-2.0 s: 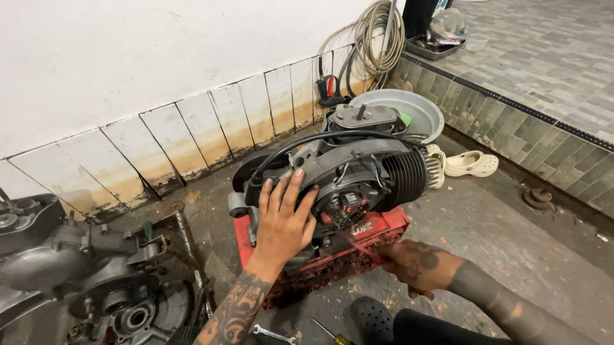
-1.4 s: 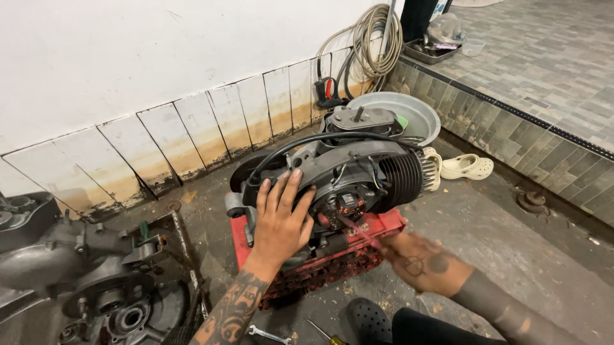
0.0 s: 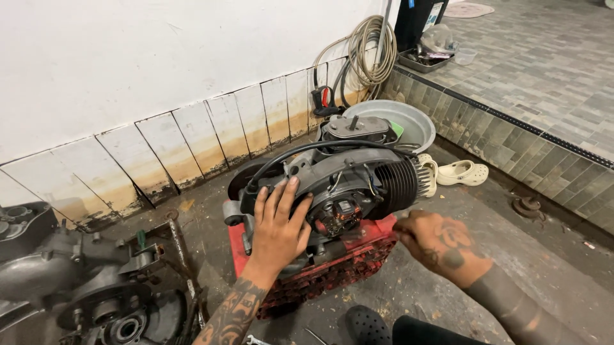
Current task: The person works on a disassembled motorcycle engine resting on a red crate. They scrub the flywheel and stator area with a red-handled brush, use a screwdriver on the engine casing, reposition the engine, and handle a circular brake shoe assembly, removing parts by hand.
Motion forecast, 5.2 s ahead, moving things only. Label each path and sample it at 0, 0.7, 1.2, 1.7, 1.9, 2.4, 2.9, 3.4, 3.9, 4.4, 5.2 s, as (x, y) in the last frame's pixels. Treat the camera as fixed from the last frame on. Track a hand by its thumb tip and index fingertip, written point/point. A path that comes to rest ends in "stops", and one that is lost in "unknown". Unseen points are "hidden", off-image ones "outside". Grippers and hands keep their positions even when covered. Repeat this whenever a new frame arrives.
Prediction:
red-handled brush: (386, 224) (391, 236) (409, 210) (384, 222) (388, 222) (396, 202) (381, 210) (381, 216) (386, 214) (369, 219) (361, 236)
right hand: (398, 235)/(402, 235) (403, 236)/(400, 235) (430, 211)/(433, 204) (406, 226)/(406, 219) (412, 225)/(414, 221) (418, 206)/(423, 209) (399, 219)/(397, 210) (400, 225)/(394, 215) (408, 221)/(405, 215) (386, 222)/(388, 221) (382, 250)/(378, 242)

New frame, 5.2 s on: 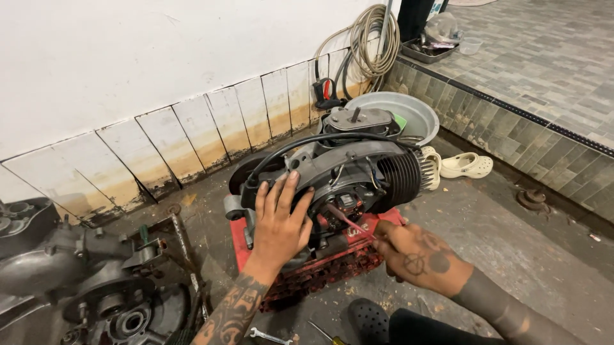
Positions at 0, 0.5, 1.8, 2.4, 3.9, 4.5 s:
red-handled brush: (361, 230) (377, 219) (384, 206) stops
right hand: (383, 244)/(378, 235) (402, 227)/(403, 229) (399, 211)/(400, 203) stops

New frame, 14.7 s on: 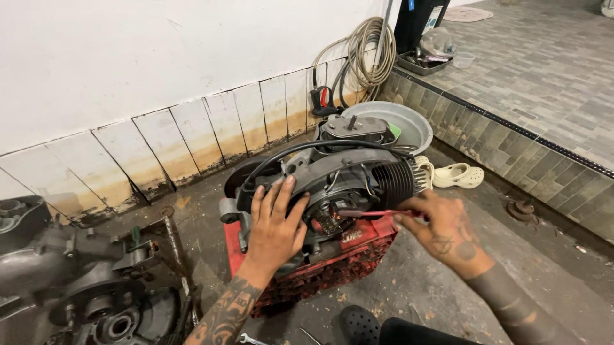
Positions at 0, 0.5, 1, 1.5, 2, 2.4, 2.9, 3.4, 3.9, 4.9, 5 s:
red-handled brush: (381, 213) (383, 208) (369, 218) (380, 213) (401, 206) (396, 207) (390, 208) (398, 209) (392, 204) (390, 208) (389, 208)
right hand: (397, 219)/(396, 212) (400, 215)/(400, 208) (385, 225)/(384, 219) (395, 220)/(393, 211) (418, 214)/(419, 205) (412, 215)/(412, 207) (400, 217)/(402, 211) (411, 216)/(414, 209) (409, 210)/(408, 204) (402, 213)/(404, 213) (400, 215)/(403, 209)

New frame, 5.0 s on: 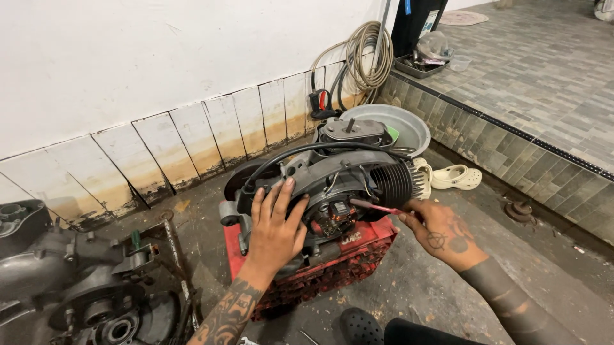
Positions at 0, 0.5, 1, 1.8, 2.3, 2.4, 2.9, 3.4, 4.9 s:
red-handled brush: (388, 210) (390, 207) (389, 215) (368, 243) (365, 248) (365, 264) (353, 260) (358, 250) (387, 271)
left hand: (296, 214)/(308, 195) (296, 214)/(309, 194) (297, 214)/(308, 194) (300, 218)/(305, 194) (297, 214)/(309, 194) (296, 214)/(309, 195) (296, 213)/(308, 195) (298, 215)/(309, 197) (308, 220)/(307, 194)
right hand: (398, 217)/(401, 211) (404, 216)/(404, 211) (404, 220)/(399, 220) (369, 260)/(366, 255) (360, 258)/(364, 260) (361, 259)/(371, 273) (360, 260)/(352, 259) (356, 256)/(354, 257) (388, 277)/(389, 289)

